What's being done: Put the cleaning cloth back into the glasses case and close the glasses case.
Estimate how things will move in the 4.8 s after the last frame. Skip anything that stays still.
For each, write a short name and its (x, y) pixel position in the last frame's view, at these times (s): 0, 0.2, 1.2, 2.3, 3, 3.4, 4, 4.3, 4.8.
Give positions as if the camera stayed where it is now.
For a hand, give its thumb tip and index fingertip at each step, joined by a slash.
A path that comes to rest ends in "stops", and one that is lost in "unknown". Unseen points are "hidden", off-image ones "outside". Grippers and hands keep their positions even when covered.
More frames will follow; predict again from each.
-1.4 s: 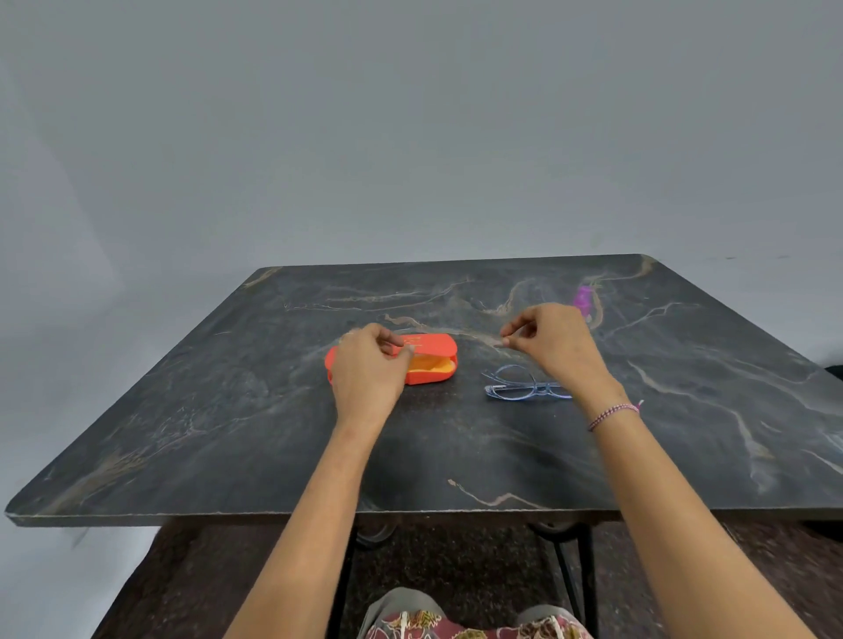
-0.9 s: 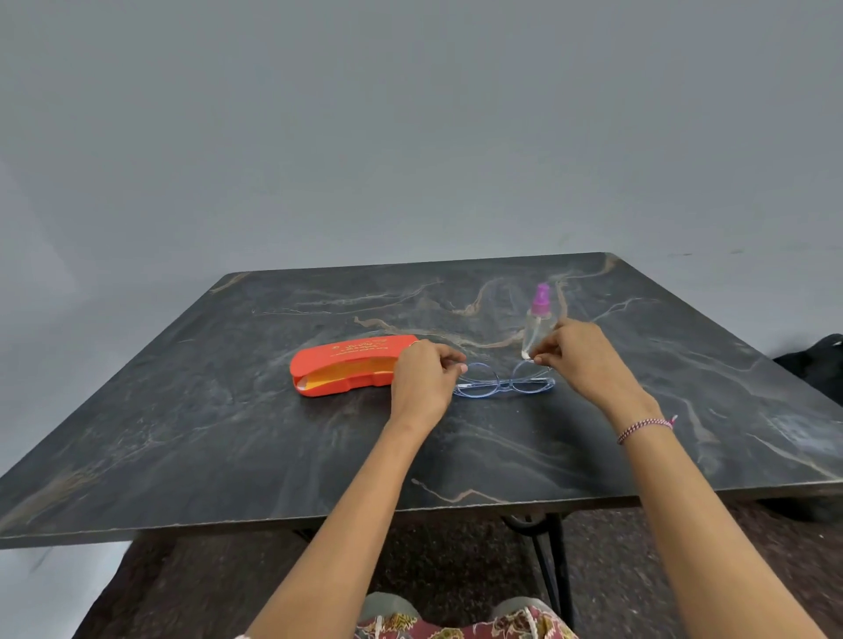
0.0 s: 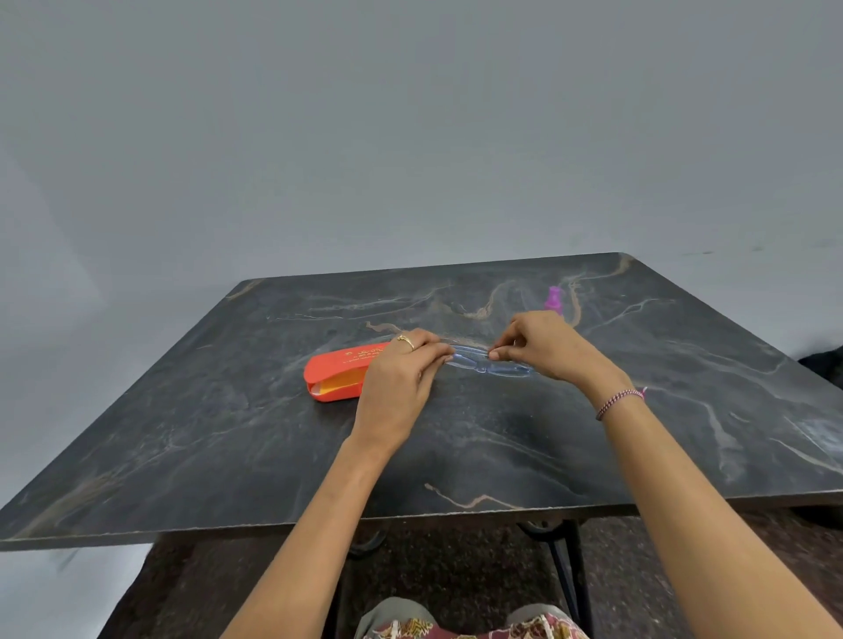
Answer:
orange glasses case: (353, 370) (353, 370) (372, 372) (366, 372) (372, 373) (375, 374) (378, 375) stops
blue-framed eyeglasses: (487, 362) (463, 366) (382, 351) (375, 379) (385, 380) (385, 380) hidden hidden hidden
left hand: (442, 353)/(446, 347) (414, 360)/(419, 341) (341, 347)/(342, 345) (343, 337)/(341, 342) (345, 343)/(343, 343) (354, 373)/(350, 349) (362, 376)/(368, 347) (364, 381)/(367, 348) (365, 384)/(369, 348)
right hand: (487, 351)/(488, 348) (471, 353)/(474, 350) (415, 341)/(416, 336) (403, 373)/(399, 370) (413, 321)/(408, 312) (421, 359)/(417, 344) (404, 374)/(400, 345) (405, 381)/(400, 343) (403, 383)/(396, 342)

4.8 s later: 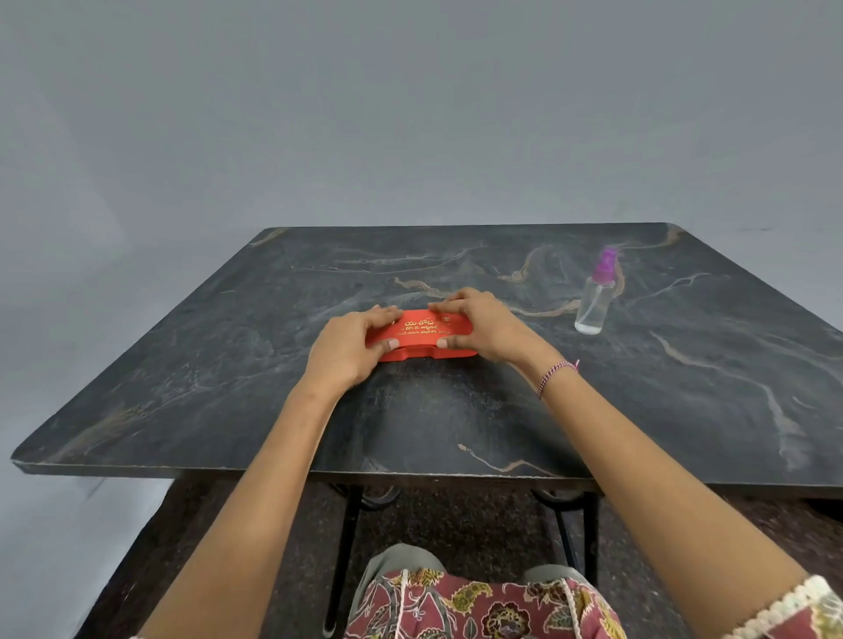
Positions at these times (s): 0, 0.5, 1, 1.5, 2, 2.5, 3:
orange glasses case: (419, 333) (417, 332) (440, 316) (450, 312) stops
clear spray bottle with purple cap: (597, 294) (597, 294) (597, 294) (597, 294) (597, 294) (578, 292) (563, 296)
left hand: (395, 339)/(400, 303) (401, 340)/(402, 302) (439, 341)/(422, 290) (448, 305)/(431, 266) (588, 275)/(570, 250) (585, 281)/(574, 267) (565, 286)/(547, 259)
right hand: (435, 341)/(429, 298) (436, 342)/(431, 298) (439, 345)/(460, 289) (476, 292)/(488, 252) (635, 252)/(642, 224) (583, 289)/(585, 269) (569, 301)/(580, 267)

